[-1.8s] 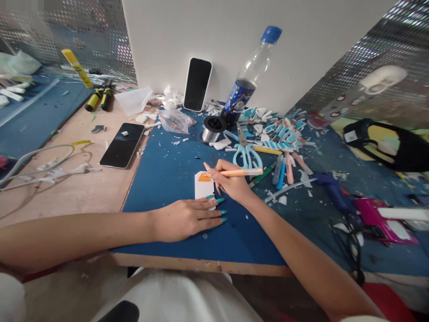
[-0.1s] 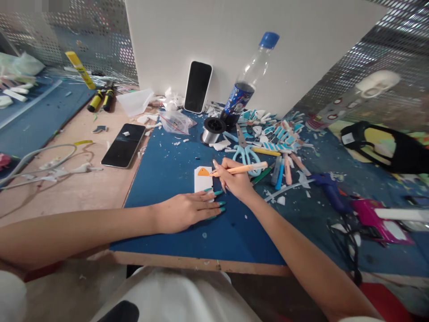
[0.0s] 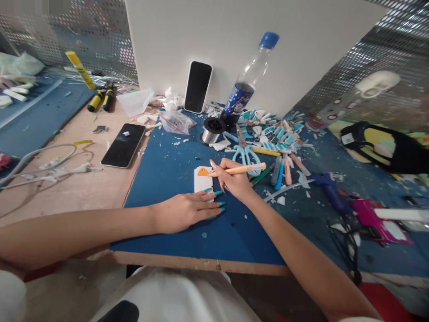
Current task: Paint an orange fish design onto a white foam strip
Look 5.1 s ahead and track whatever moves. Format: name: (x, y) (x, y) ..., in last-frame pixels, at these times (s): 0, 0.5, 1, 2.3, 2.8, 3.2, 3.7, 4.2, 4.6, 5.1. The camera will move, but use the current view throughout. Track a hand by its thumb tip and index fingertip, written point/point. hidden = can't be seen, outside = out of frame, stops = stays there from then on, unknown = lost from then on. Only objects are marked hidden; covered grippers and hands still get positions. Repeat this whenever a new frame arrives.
orange paint marker: (239, 170) (247, 164) (247, 162) (234, 170) (233, 169) (234, 169) (234, 169) (237, 169) (239, 169) (242, 168)
left hand: (204, 216)/(221, 213) (207, 213)/(222, 205) (204, 211)/(216, 203) (205, 212)/(216, 207) stops
right hand: (215, 165)/(224, 178) (230, 153)/(231, 167) (222, 158)/(231, 170) (207, 168)/(221, 178) (206, 169)/(221, 178) (207, 167)/(221, 178) (208, 168)/(222, 178) (209, 167)/(224, 177) (212, 168)/(225, 177) (215, 168)/(229, 177)

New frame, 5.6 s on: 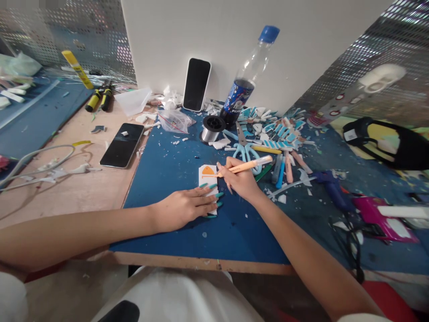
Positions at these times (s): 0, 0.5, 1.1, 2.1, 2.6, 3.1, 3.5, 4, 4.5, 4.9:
orange paint marker: (245, 166) (244, 167) (235, 169) (237, 170) (240, 169) (244, 168) (247, 167) (235, 169) stops
right hand: (218, 167)/(232, 176) (218, 167)/(231, 177) (207, 171)/(221, 178) (210, 171)/(224, 179) (213, 169)/(227, 179) (217, 169)/(231, 177) (218, 167)/(231, 175) (208, 170)/(221, 178) stops

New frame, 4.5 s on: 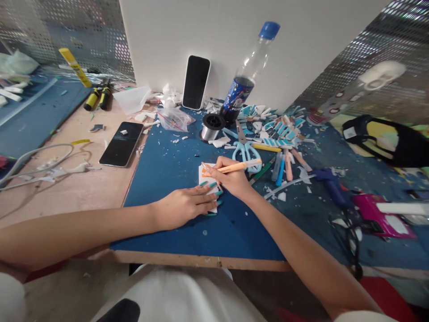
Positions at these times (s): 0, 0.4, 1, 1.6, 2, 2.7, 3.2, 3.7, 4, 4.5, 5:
orange paint marker: (235, 167) (236, 167) (236, 166) (237, 167) (241, 165) (243, 165) (242, 166) (240, 167) (242, 167) (244, 165) (248, 164)
right hand: (208, 168)/(220, 176) (209, 167)/(223, 176) (210, 167)/(225, 174) (210, 167)/(224, 175) (213, 167)/(229, 174) (215, 165)/(230, 173) (214, 167)/(229, 175) (212, 169)/(226, 175) (214, 167)/(229, 174) (218, 166)/(233, 173) (220, 161)/(234, 171)

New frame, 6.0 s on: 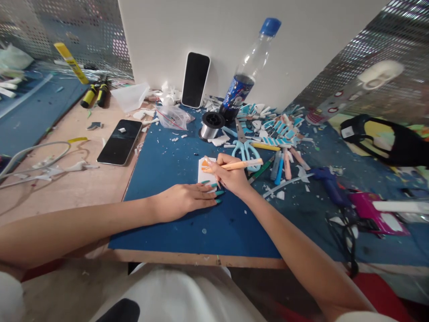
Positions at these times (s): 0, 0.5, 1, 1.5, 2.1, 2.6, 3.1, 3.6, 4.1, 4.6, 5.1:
orange paint marker: (236, 165) (235, 166) (235, 165) (236, 166) (238, 166) (240, 166) (243, 167) (246, 165) (246, 165) (246, 165) (237, 166)
right hand: (208, 161)/(221, 173) (208, 163)/(220, 174) (207, 164)/(221, 174) (208, 162)/(221, 173) (211, 163)/(223, 174) (214, 163)/(227, 174) (216, 163)/(231, 173) (218, 162)/(233, 173) (220, 160)/(234, 172) (220, 162)/(235, 172) (209, 164)/(222, 174)

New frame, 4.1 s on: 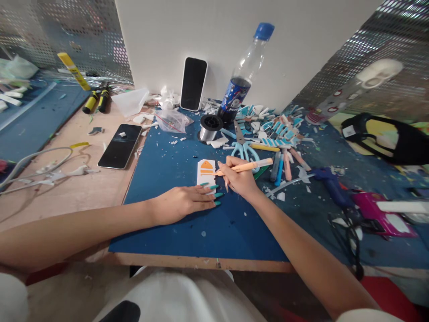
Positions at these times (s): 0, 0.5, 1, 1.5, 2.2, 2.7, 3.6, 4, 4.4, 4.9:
orange paint marker: (244, 167) (244, 167) (235, 168) (235, 169) (240, 169) (243, 168) (236, 168) stops
right hand: (218, 163)/(233, 174) (218, 164)/(233, 174) (207, 167)/(221, 176) (207, 167)/(221, 176) (212, 167)/(227, 176) (217, 166)/(233, 175) (208, 166)/(221, 176) stops

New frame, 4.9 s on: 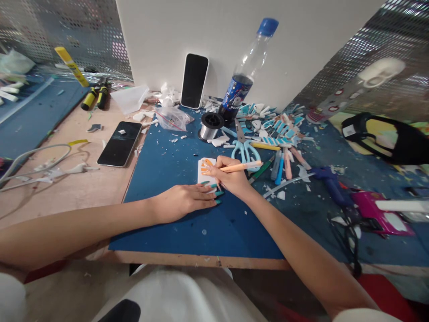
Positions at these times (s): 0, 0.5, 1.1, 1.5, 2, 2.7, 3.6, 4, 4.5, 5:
orange paint marker: (235, 167) (239, 166) (238, 167) (244, 165) (243, 167) (245, 166) (247, 161) (241, 160) (235, 163) (233, 164)
right hand: (207, 166)/(220, 175) (211, 165)/(225, 174) (212, 165)/(225, 175) (215, 163)/(231, 173) (216, 163)/(231, 173) (220, 162)/(233, 171) (221, 154)/(231, 163) (218, 156)/(229, 168) (210, 162)/(221, 171) (206, 165)/(219, 174)

